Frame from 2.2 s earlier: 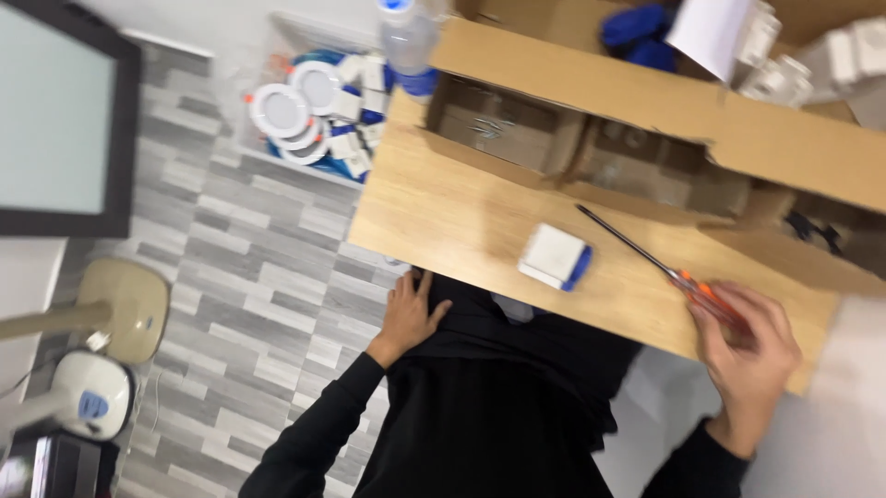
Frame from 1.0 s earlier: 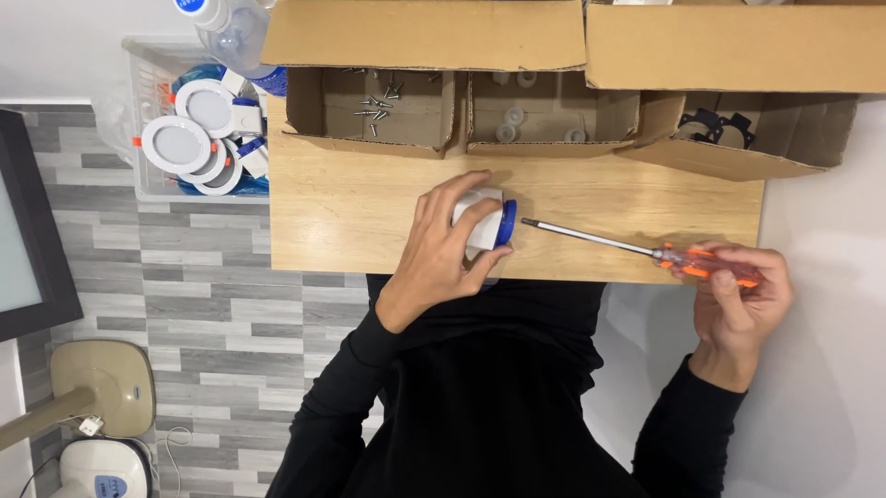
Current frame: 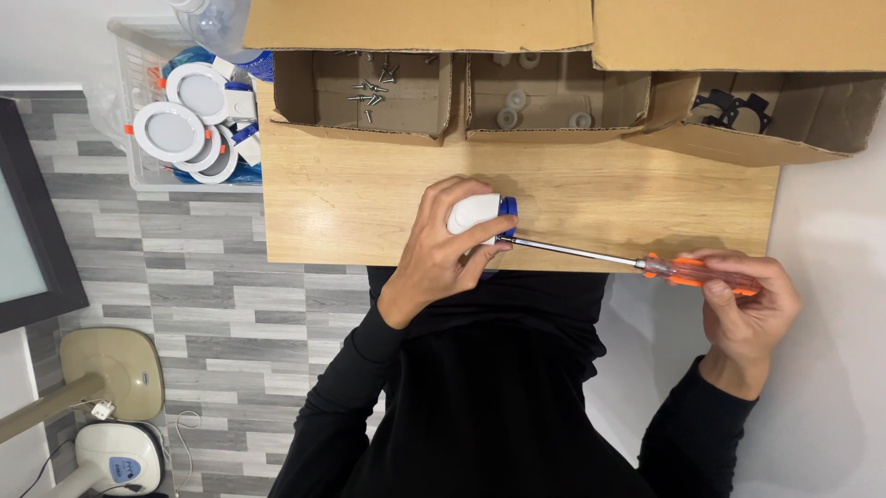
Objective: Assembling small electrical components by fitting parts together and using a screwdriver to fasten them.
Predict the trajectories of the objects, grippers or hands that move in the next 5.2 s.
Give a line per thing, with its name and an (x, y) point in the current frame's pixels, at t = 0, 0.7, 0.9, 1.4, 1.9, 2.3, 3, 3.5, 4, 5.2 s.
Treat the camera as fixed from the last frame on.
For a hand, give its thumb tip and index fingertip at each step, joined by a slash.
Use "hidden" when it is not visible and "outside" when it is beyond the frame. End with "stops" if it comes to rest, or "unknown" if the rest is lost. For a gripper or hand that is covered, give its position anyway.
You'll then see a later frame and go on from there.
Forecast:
right hand: (710, 282)/(714, 266) (672, 285)/(690, 264) (673, 287)/(690, 257) (666, 284)/(689, 264) (663, 278)/(683, 259) (683, 254)/(673, 249) (676, 271)/(681, 251) (696, 237)/(666, 248) (677, 282)/(692, 239) (682, 278)/(704, 257)

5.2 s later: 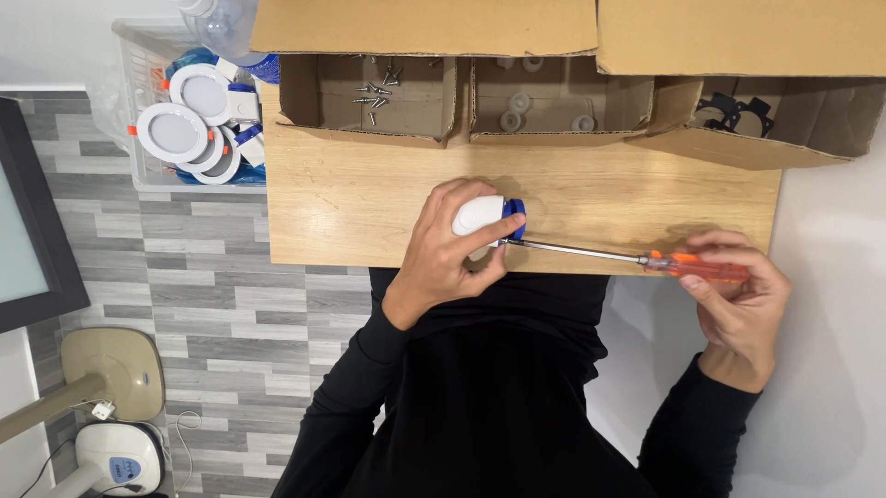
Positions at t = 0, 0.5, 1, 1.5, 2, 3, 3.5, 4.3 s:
orange-handled screwdriver: (633, 259) (636, 259) (650, 270) (656, 267) (659, 257) (650, 269) (639, 268) (633, 265)
small metal screw: (504, 241) (506, 241) (515, 245) (408, 132) hidden hidden hidden hidden
left hand: (504, 240)/(521, 218) (505, 236)/(522, 216) (515, 245)/(516, 233) (402, 135)/(395, 128) (485, 214)/(468, 210) (521, 267)/(501, 243) (512, 253)/(513, 235) (511, 252)/(519, 234)
right hand: (683, 281)/(705, 260) (702, 267)/(705, 258) (721, 297)/(730, 284) (735, 295)/(739, 282) (737, 291)/(742, 275) (740, 287)/(734, 275) (723, 292)/(718, 272) (681, 290)/(700, 279)

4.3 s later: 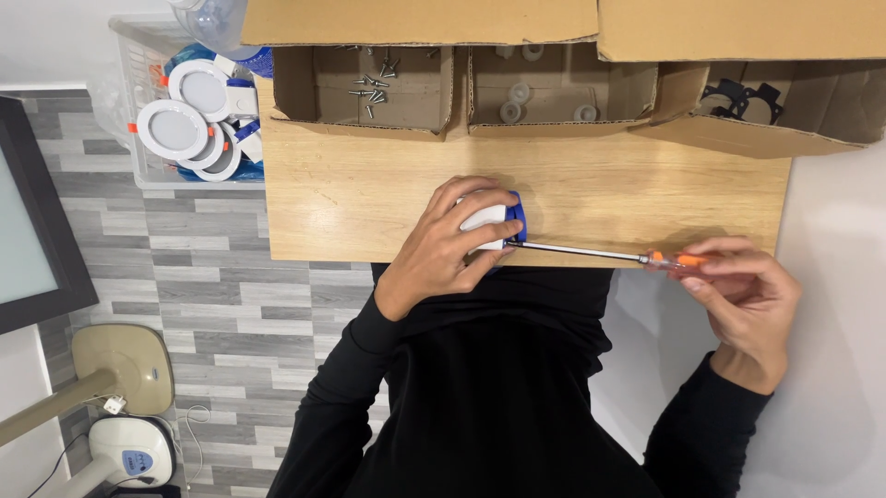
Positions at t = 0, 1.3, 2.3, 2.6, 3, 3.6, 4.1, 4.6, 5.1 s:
orange-handled screwdriver: (637, 257) (637, 259) (639, 254) (642, 258) (639, 255) (647, 263) (664, 267) (665, 219) (627, 193)
small metal screw: hidden hidden (509, 243) (509, 243) (509, 243) (511, 243) (522, 239) (407, 124) (417, 87)
left hand: (512, 246)/(519, 227) (516, 248)/(520, 229) (509, 245)/(517, 229) (507, 246)/(517, 230) (508, 245)/(516, 234) (512, 245)/(514, 234) (522, 239)/(519, 239) (401, 137)/(386, 136) (501, 334)/(493, 320)
right hand: (686, 282)/(706, 271) (683, 277)/(707, 261) (699, 253)/(699, 246) (699, 283)/(705, 246) (690, 273)/(707, 255) (718, 277)/(714, 266) (744, 295)/(743, 277) (734, 242)/(735, 235) (679, 212)/(684, 204)

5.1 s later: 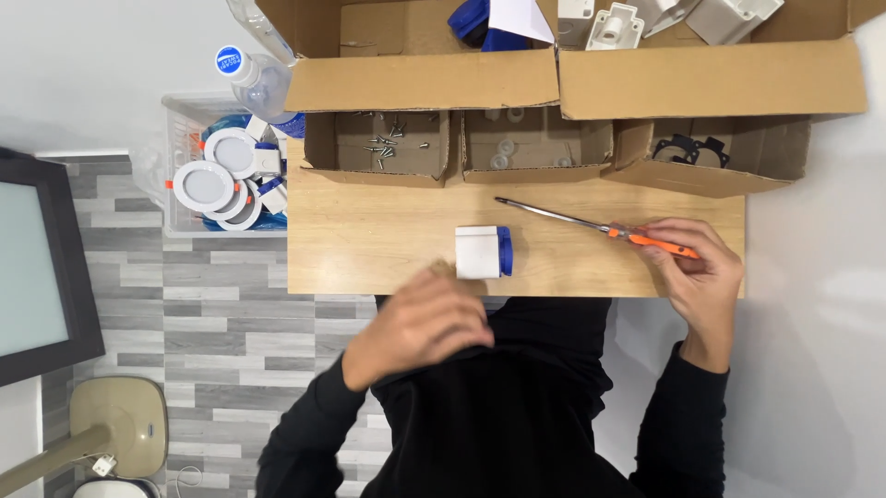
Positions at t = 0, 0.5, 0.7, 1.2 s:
left hand: (492, 346)/(485, 333) (422, 328)/(433, 315) (428, 334)/(431, 325) (513, 322)/(503, 297)
right hand: (645, 242)/(649, 235) (619, 240)/(626, 234) stops

